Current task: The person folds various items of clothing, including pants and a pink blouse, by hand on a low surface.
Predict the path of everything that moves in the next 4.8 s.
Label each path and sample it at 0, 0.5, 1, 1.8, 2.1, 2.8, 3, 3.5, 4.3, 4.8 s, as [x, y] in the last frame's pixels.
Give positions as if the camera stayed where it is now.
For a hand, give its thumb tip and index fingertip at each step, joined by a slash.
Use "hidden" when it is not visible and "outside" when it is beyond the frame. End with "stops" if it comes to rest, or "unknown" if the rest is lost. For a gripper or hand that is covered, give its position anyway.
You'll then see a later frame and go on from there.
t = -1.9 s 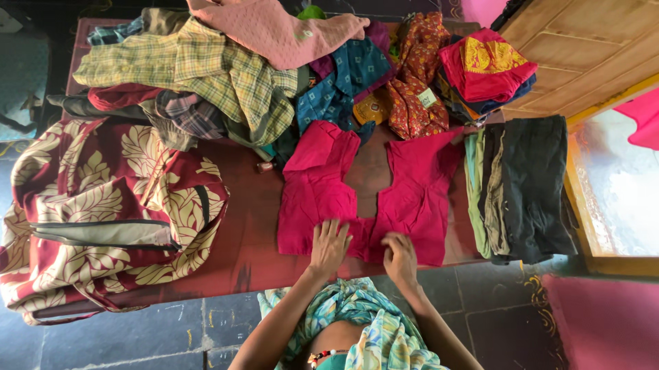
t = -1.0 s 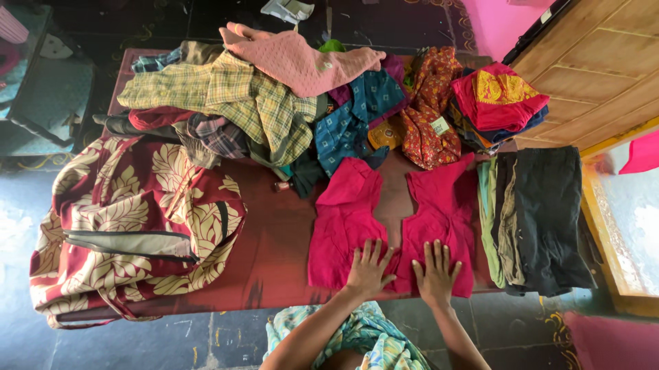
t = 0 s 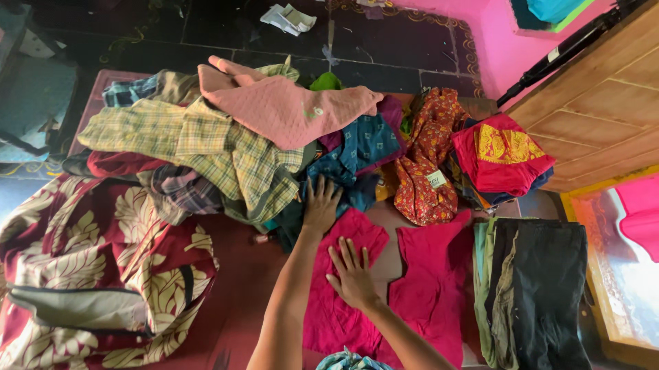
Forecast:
bright pink blouse: [383, 300] [383, 310] [379, 317] [383, 313] [383, 314] [371, 315] [368, 315] [373, 313] [377, 317] [381, 313]
teal patterned garment: [350, 159] [358, 158] [352, 187] stops
left hand: [336, 203]/[339, 190] [344, 192]/[346, 175] [316, 291]/[302, 281] [298, 252]/[296, 254] [287, 256]/[276, 246] [304, 229]/[296, 228] [307, 237]/[303, 236] [307, 231]/[297, 229] [310, 266]/[317, 238] [311, 236]/[314, 218]
right hand: [328, 275]/[332, 246] [332, 300]/[329, 271] [352, 321]/[347, 298] [350, 324]/[342, 306] [350, 324]/[341, 306] [361, 247]/[375, 248] [368, 245]/[370, 245] [379, 249]/[382, 250] [382, 248]/[380, 248] [383, 234]/[398, 231]

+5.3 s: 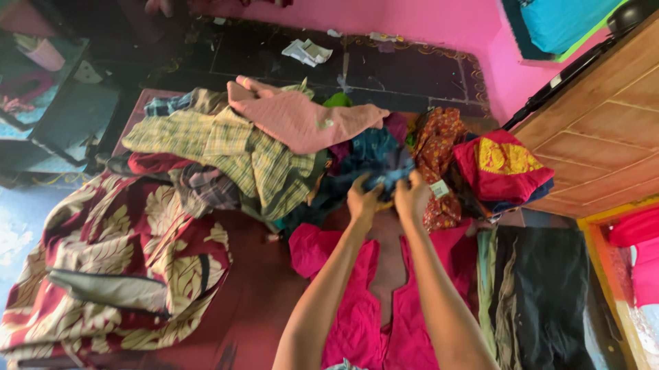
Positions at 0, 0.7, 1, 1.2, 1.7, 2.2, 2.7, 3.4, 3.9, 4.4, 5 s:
bright pink blouse: [383, 306] [383, 306] [373, 303] [370, 307] [364, 305] [361, 294] [365, 291] [364, 285] [365, 282] [368, 283] [369, 293]
teal patterned garment: [376, 164] [392, 169] stops
left hand: [383, 185]/[370, 173] [315, 216]/[302, 207] [303, 233]/[292, 235] [300, 229]/[293, 230] [312, 226]/[309, 216] [283, 242]/[293, 198] [282, 228]/[281, 193] [296, 221]/[281, 182] [290, 217]/[290, 183] [336, 208]/[335, 204] [342, 236]/[350, 219]
right hand: [402, 179]/[405, 181] [392, 225]/[389, 222] [365, 246]/[367, 250] [365, 250]/[364, 250] [357, 234]/[353, 236] [360, 224]/[362, 228] [363, 230]/[364, 230] [356, 218]/[363, 213] [364, 220]/[365, 215] [367, 223]/[362, 208] [364, 282]/[378, 274]

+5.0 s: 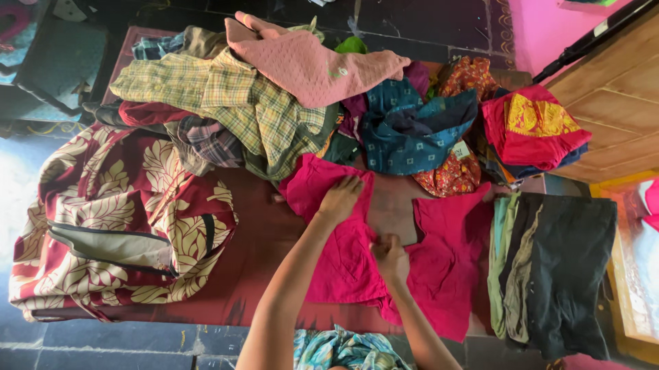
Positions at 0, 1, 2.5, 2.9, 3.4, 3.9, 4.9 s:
left hand: [351, 198]/[360, 181] [360, 205]/[359, 178] [311, 280]/[295, 278] [304, 287]/[300, 266] [372, 316]/[376, 281] [332, 295]/[325, 265] [365, 222]/[364, 213]
right hand: [372, 246]/[387, 238] [359, 287]/[366, 285] [367, 294]/[380, 285] [365, 289]/[372, 283] [416, 282]/[419, 277] [390, 293]/[417, 275] [398, 291]/[406, 266]

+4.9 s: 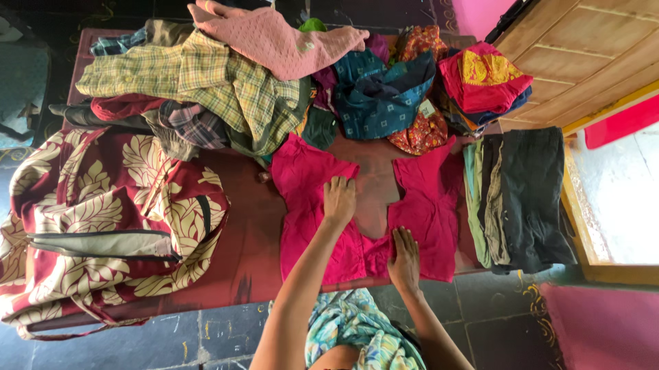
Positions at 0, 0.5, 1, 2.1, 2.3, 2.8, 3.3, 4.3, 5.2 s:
bright pink blouse: [362, 231] [359, 224] [360, 222] [358, 212] [360, 213] [359, 215] [356, 226] [359, 231] [363, 219]
left hand: [353, 190]/[351, 183] [344, 159]/[347, 153] [337, 149]/[337, 146] [363, 182]/[359, 165] [371, 190]/[370, 184] [374, 197]/[367, 189] [325, 252]/[308, 226] [403, 232]/[406, 233] [389, 171]/[379, 162]
right hand: [391, 249]/[396, 225] [363, 236]/[365, 228] [365, 243]/[367, 240] [358, 238]/[366, 218] [379, 246]/[386, 227] [378, 237]/[390, 233] [385, 236]/[392, 234] [455, 237]/[459, 227] [389, 255]/[384, 241]

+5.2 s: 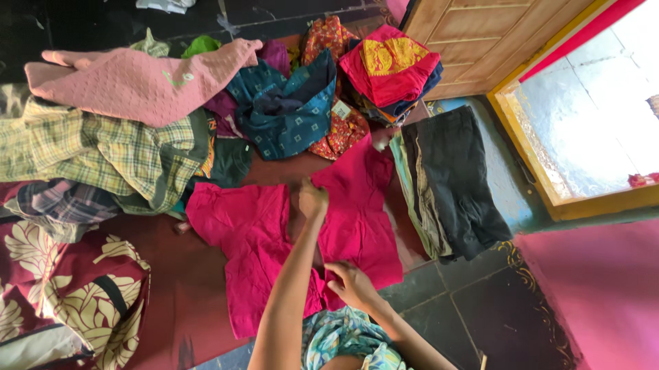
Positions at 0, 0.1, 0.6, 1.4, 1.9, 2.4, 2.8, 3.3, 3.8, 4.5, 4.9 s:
bright pink blouse: [304, 245] [302, 243] [298, 251] [292, 248] [262, 241] [260, 243] [264, 247] [248, 243] [223, 242] [301, 243] [280, 243]
left hand: [322, 184]/[311, 176] [324, 189]/[308, 179] [361, 215]/[345, 190] [355, 169]/[346, 174] [227, 194]/[227, 194] [226, 273]/[221, 272] [247, 306]/[240, 305] [256, 287]/[254, 287] [257, 283]/[239, 261] [216, 251]/[219, 240] [232, 306]/[238, 289]
right hand: [336, 278]/[329, 263] [337, 273]/[332, 260] [368, 250]/[383, 230] [346, 271]/[350, 240] [277, 307]/[273, 274] [242, 305]/[249, 276] [261, 293]/[263, 279] [262, 306]/[252, 282] [292, 283]/[277, 276] [378, 209]/[368, 196] [356, 258]/[348, 251]

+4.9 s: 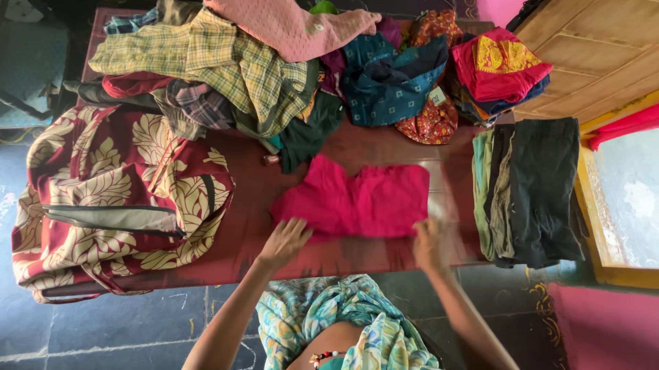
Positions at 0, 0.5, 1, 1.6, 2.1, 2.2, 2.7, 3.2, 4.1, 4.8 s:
bright pink blouse: [355, 200] [348, 216] [344, 217] [352, 215] [349, 213] [348, 216] [350, 213] [349, 208] [344, 207] [353, 208]
left hand: [299, 241]/[308, 229] [330, 212]/[330, 202] [368, 198]/[368, 185] [387, 165]/[389, 162] [380, 166]/[386, 163] [375, 169]/[384, 165] [374, 163]/[377, 157] [391, 186]/[392, 162] [299, 190]/[290, 183] [295, 211]/[288, 213]
right hand: [419, 236]/[414, 227] [374, 228]/[370, 208] [413, 203]/[426, 196] [426, 192]/[418, 176] [418, 180]/[414, 166] [416, 178]/[412, 165] [418, 168]/[414, 164] [389, 181]/[394, 164] [365, 204]/[374, 185] [334, 247]/[327, 227]

